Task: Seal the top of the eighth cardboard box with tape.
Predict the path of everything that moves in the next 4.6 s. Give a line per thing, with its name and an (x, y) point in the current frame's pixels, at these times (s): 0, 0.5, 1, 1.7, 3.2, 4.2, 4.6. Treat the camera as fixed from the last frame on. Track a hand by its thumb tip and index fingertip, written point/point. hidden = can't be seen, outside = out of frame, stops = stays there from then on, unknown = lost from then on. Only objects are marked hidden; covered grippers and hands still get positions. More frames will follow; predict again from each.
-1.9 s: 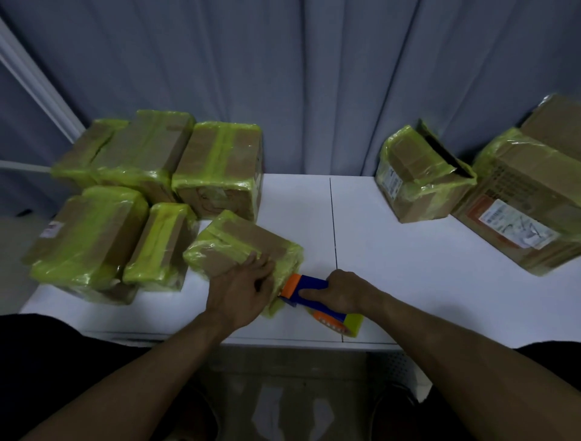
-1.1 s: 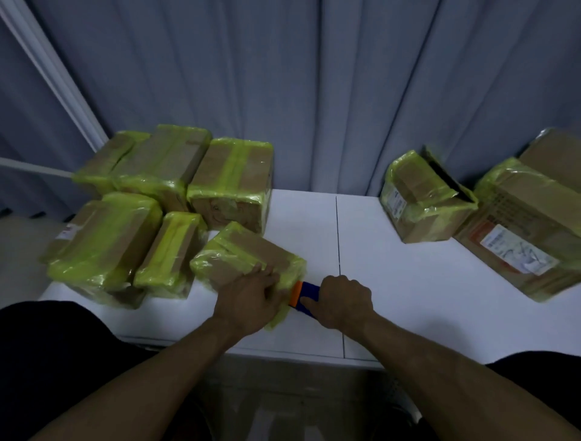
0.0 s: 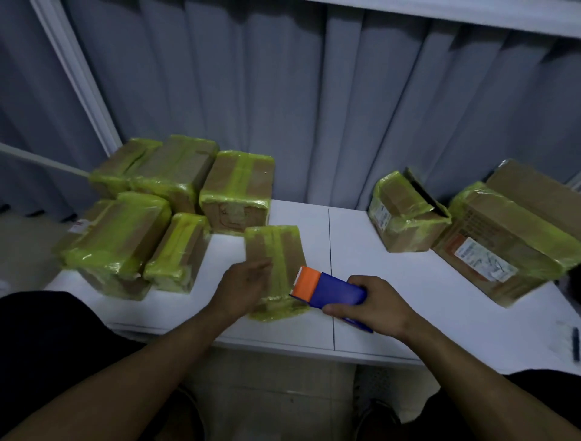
blue and orange tape dispenser: (331, 293) (316, 287) (313, 288) (301, 296) (280, 296) (283, 296) (285, 295)
left hand: (269, 268)/(271, 261) (268, 268)/(275, 269) (274, 274)/(281, 274) (257, 285)/(261, 286) (245, 297)/(246, 294) (253, 306)/(253, 294) (249, 301)/(252, 295)
right hand: (322, 308)/(348, 305) (309, 305)/(327, 297) (306, 309)/(323, 297) (296, 312)/(315, 304) (267, 299)/(293, 283) (270, 300)/(296, 285) (274, 301)/(300, 288)

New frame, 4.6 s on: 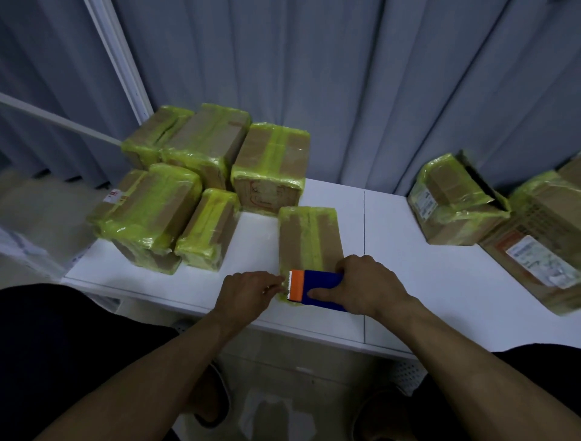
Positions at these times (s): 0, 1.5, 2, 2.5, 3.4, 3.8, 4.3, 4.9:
blue and orange tape dispenser: (320, 286) (341, 296) (341, 296) (353, 295) (364, 297) (355, 295) (339, 296) (362, 305)
flat cardboard box with yellow tape: (310, 249) (309, 256) (308, 255) (308, 255) (307, 251) (299, 252) (289, 247) (288, 247)
left hand: (281, 287)/(283, 280) (283, 294)/(286, 286) (294, 297)/(298, 288) (291, 295)/(295, 287) (301, 292)/(305, 284) (291, 296)/(296, 286) (300, 300)/(303, 285) (294, 289)/(296, 287)
right hand: (309, 292)/(337, 279) (332, 300)/(360, 290) (331, 301)/(357, 293) (343, 298)/(372, 293) (354, 301)/(383, 301) (345, 300)/(373, 296) (328, 300)/(353, 292) (353, 310)/(381, 308)

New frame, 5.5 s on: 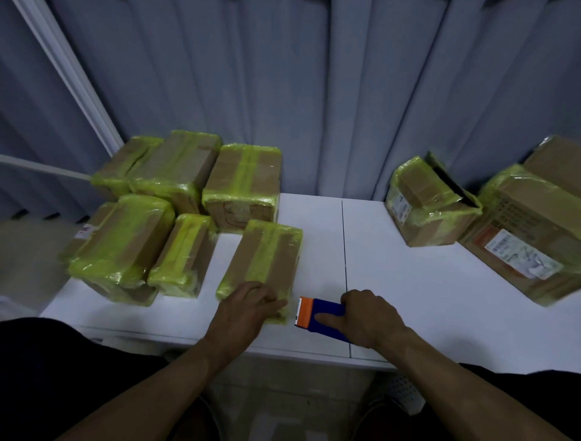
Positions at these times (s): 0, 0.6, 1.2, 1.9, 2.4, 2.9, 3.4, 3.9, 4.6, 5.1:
blue and orange tape dispenser: (326, 315) (312, 313) (310, 306) (324, 285) (332, 281) (339, 305) (329, 331) (319, 330) (289, 324) (301, 326)
flat cardboard box with yellow tape: (262, 266) (263, 266) (263, 267) (266, 275) (265, 266) (284, 278) (286, 271) stops
left hand: (258, 325)/(280, 307) (273, 322)/(285, 308) (275, 321)/(285, 308) (251, 326)/(271, 300) (303, 311)/(288, 279) (288, 337)/(288, 302) (249, 322)/(272, 292) (274, 296)/(281, 299) (247, 284)/(253, 285) (231, 285)/(237, 284)
right hand: (316, 316)/(344, 314) (303, 313)/(332, 310) (308, 310)/(326, 298) (311, 281)/(342, 294) (321, 269)/(349, 293) (325, 278)/(350, 306) (313, 346)/(329, 336) (308, 367)/(318, 333) (287, 327)/(307, 340) (292, 327)/(317, 333)

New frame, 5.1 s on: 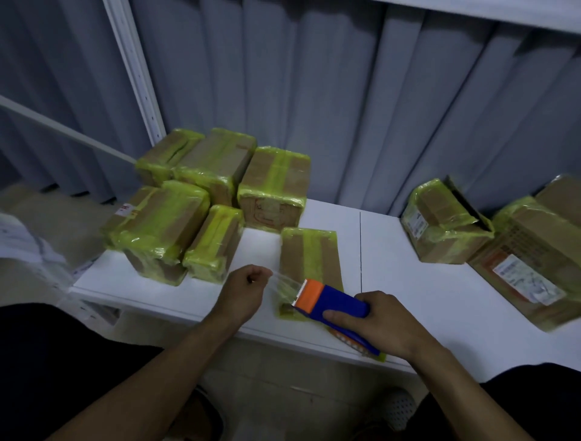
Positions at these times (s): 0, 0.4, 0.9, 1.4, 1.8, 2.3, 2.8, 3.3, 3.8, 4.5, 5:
blue and orange tape dispenser: (334, 311) (320, 316) (307, 303) (306, 297) (307, 297) (309, 303) (316, 306) (342, 309) (339, 303) (332, 309) (338, 313)
left hand: (266, 271)/(271, 271) (262, 288)/(262, 286) (259, 286)/(260, 283) (268, 290)/(273, 287) (274, 293)/(269, 286) (273, 298)/(286, 275) (284, 303)/(289, 283) (286, 304)/(293, 283) (290, 313)/(301, 288) (283, 304)/(295, 291) (274, 307)/(294, 289)
right hand: (328, 310)/(347, 320) (309, 324)/(336, 321) (290, 314)/(326, 301) (290, 302)/(323, 285) (291, 303)/(321, 288) (296, 309)/(325, 298) (305, 313)/(331, 309) (331, 319)/(360, 312) (329, 313)/(354, 296) (322, 319)/(348, 306) (327, 323)/(353, 306)

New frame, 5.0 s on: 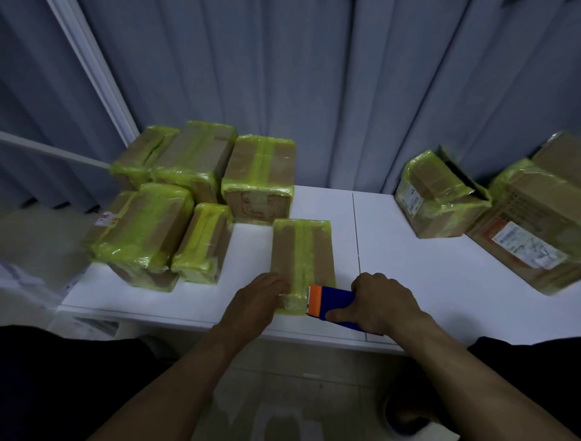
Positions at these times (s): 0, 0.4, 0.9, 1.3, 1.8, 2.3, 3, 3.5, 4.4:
blue and orange tape dispenser: (336, 304) (334, 305) (334, 311) (345, 316) (340, 313) (334, 320) (336, 318) (353, 321) (323, 309)
flat cardboard box with yellow tape: (302, 261) (303, 260) (304, 264) (299, 269) (296, 264) (284, 265) (282, 264) (280, 263) (278, 256)
left hand: (271, 304)/(289, 284) (299, 305)/(299, 295) (291, 302)/(292, 298) (284, 305)/(288, 298) (301, 318)/(304, 299) (281, 302)/(284, 295) (281, 309)/(291, 300) (281, 298)/(286, 294) (300, 294)/(290, 262)
right hand: (326, 316)/(352, 294) (325, 318)/(353, 297) (326, 327)/(356, 309) (335, 330)/(367, 313) (329, 325)/(358, 308) (323, 333)/(353, 320) (327, 329)/(353, 316) (345, 333)/(370, 320) (314, 315)/(342, 307)

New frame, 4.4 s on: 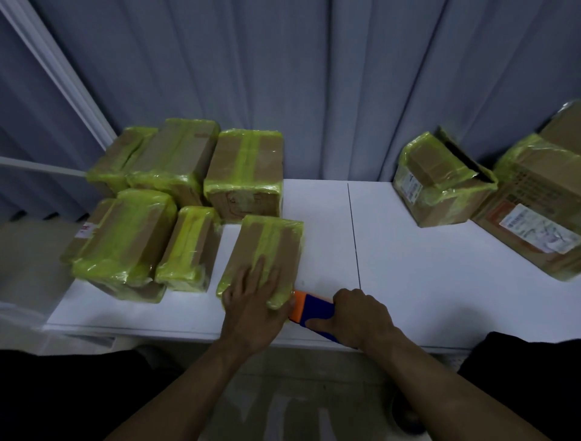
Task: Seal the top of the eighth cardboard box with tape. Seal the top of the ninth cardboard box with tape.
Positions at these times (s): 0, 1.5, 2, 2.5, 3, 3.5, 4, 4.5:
blue and orange tape dispenser: (317, 314) (329, 286) (340, 287) (344, 272) (523, 178) (534, 174) (451, 147) (356, 173)
flat cardboard box with yellow tape: (263, 262) (231, 261) (243, 265) (232, 259) (252, 234) stops
small open-flapped cardboard box with white label: (443, 180) (443, 180) (443, 180) (443, 180) (443, 180) (460, 175) (405, 228) (337, 254)
left hand: (291, 300)/(280, 265) (281, 285)/(259, 247) (284, 304)/(279, 258) (296, 287)/(273, 244) (453, 195)/(444, 166) (474, 176)/(472, 161) (376, 204)/(398, 191) (301, 217)/(309, 202)
right hand: (307, 321)/(338, 310) (314, 296)/(348, 292) (326, 287)/(355, 290) (331, 265)/(356, 284) (515, 157)/(516, 188) (528, 158)/(529, 193) (445, 138)/(457, 170) (352, 160)/(351, 188)

